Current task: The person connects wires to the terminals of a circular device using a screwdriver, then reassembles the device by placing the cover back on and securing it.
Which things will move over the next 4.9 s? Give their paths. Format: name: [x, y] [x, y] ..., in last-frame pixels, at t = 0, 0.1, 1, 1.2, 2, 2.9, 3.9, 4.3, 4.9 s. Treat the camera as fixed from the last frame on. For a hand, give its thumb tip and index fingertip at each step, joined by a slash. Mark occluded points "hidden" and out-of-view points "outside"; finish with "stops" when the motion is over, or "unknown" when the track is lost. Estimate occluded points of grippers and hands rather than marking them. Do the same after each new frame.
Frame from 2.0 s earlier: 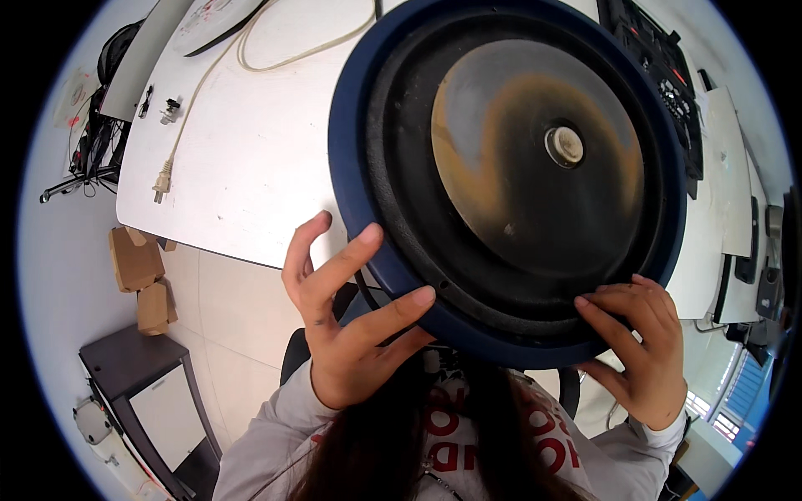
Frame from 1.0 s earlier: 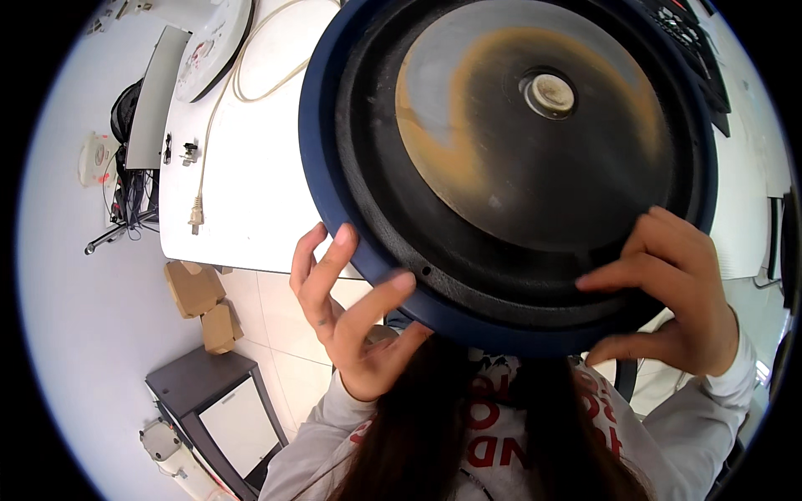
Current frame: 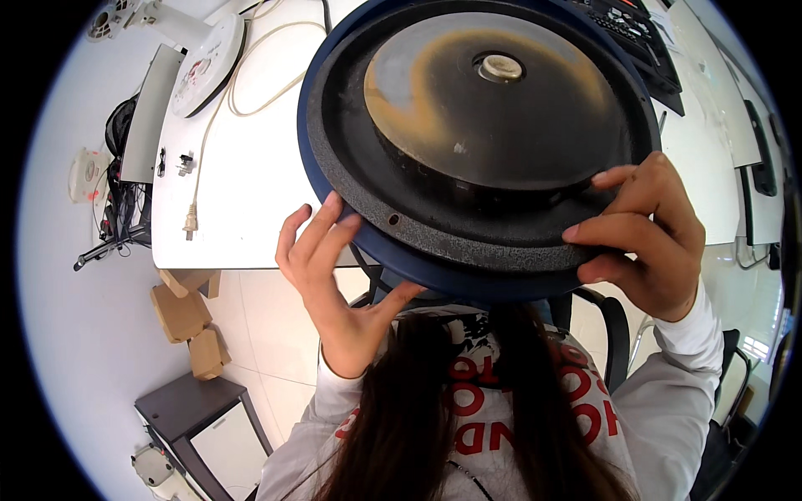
round black heating plate assembly: [486, 119] [487, 118] [496, 107] [492, 108] [488, 112] [562, 103] [493, 110] [493, 102] [517, 86]
left hand: [428, 281]/[353, 219] [428, 280]/[365, 223] [441, 279]/[390, 218] [435, 276]/[382, 218] [438, 275]/[380, 218] [466, 244]/[423, 197] [489, 247]/[370, 207] [476, 288]/[359, 204] [447, 259]/[365, 180]
right hand: [568, 294]/[574, 233] [573, 294]/[579, 229] [610, 294]/[618, 205] [604, 286]/[613, 195] [596, 273]/[602, 207] [723, 199]/[704, 145] [516, 266]/[517, 222] [525, 236]/[527, 206] [543, 237]/[547, 207]

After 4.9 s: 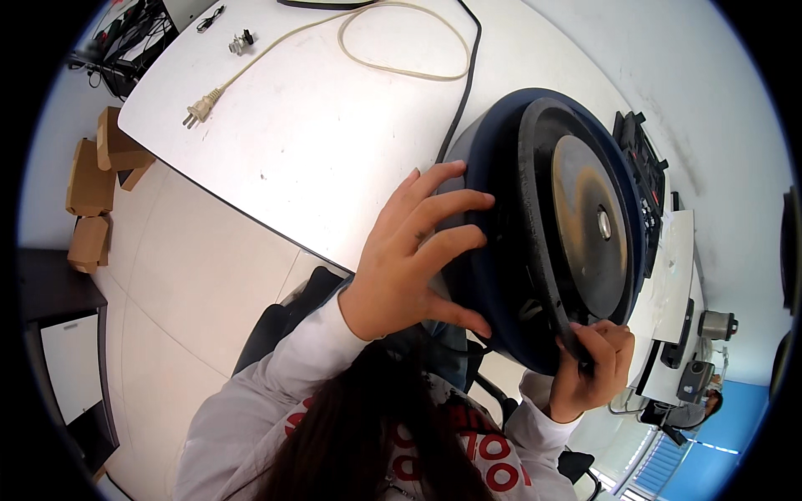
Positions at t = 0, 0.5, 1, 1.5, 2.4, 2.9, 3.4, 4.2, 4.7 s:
round black heating plate assembly: [584, 232] [571, 233] [560, 230] [555, 258] [546, 266] [556, 231] stops
left hand: [485, 326]/[489, 239] [481, 328]/[510, 230] [476, 332]/[495, 238] [472, 333]/[489, 227] [469, 338]/[481, 229] stops
right hand: [549, 338]/[574, 324] [529, 356]/[552, 326] [550, 362]/[559, 338] [528, 224]/[512, 155] [512, 206]/[501, 149] [542, 183]/[531, 143] [530, 165]/[529, 153] [547, 150]/[546, 152] [549, 145]/[545, 152]

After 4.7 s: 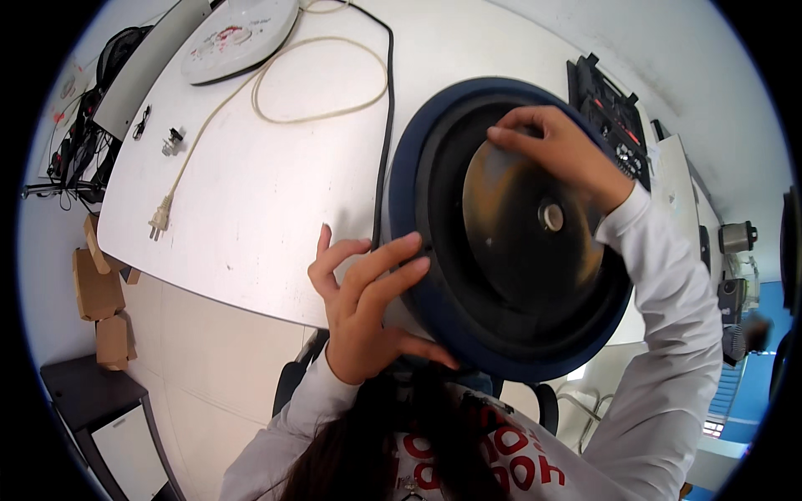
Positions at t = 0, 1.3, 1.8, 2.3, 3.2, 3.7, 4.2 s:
round black heating plate assembly: [526, 228] [523, 244] [532, 245] [521, 250] [538, 221] [521, 210] [483, 203]
left hand: [456, 359]/[423, 263] [449, 356]/[418, 262] [386, 224]/[364, 165] [466, 97]/[434, 75] [444, 29]/[426, 41] [407, 26]/[395, 46] [375, 38]/[369, 53]
right hand: [489, 135]/[492, 140] [450, 206]/[465, 200] [447, 232]/[464, 213] [442, 243]/[455, 228] [615, 187]/[611, 185] [607, 156]/[590, 152] [564, 121]/[556, 106]

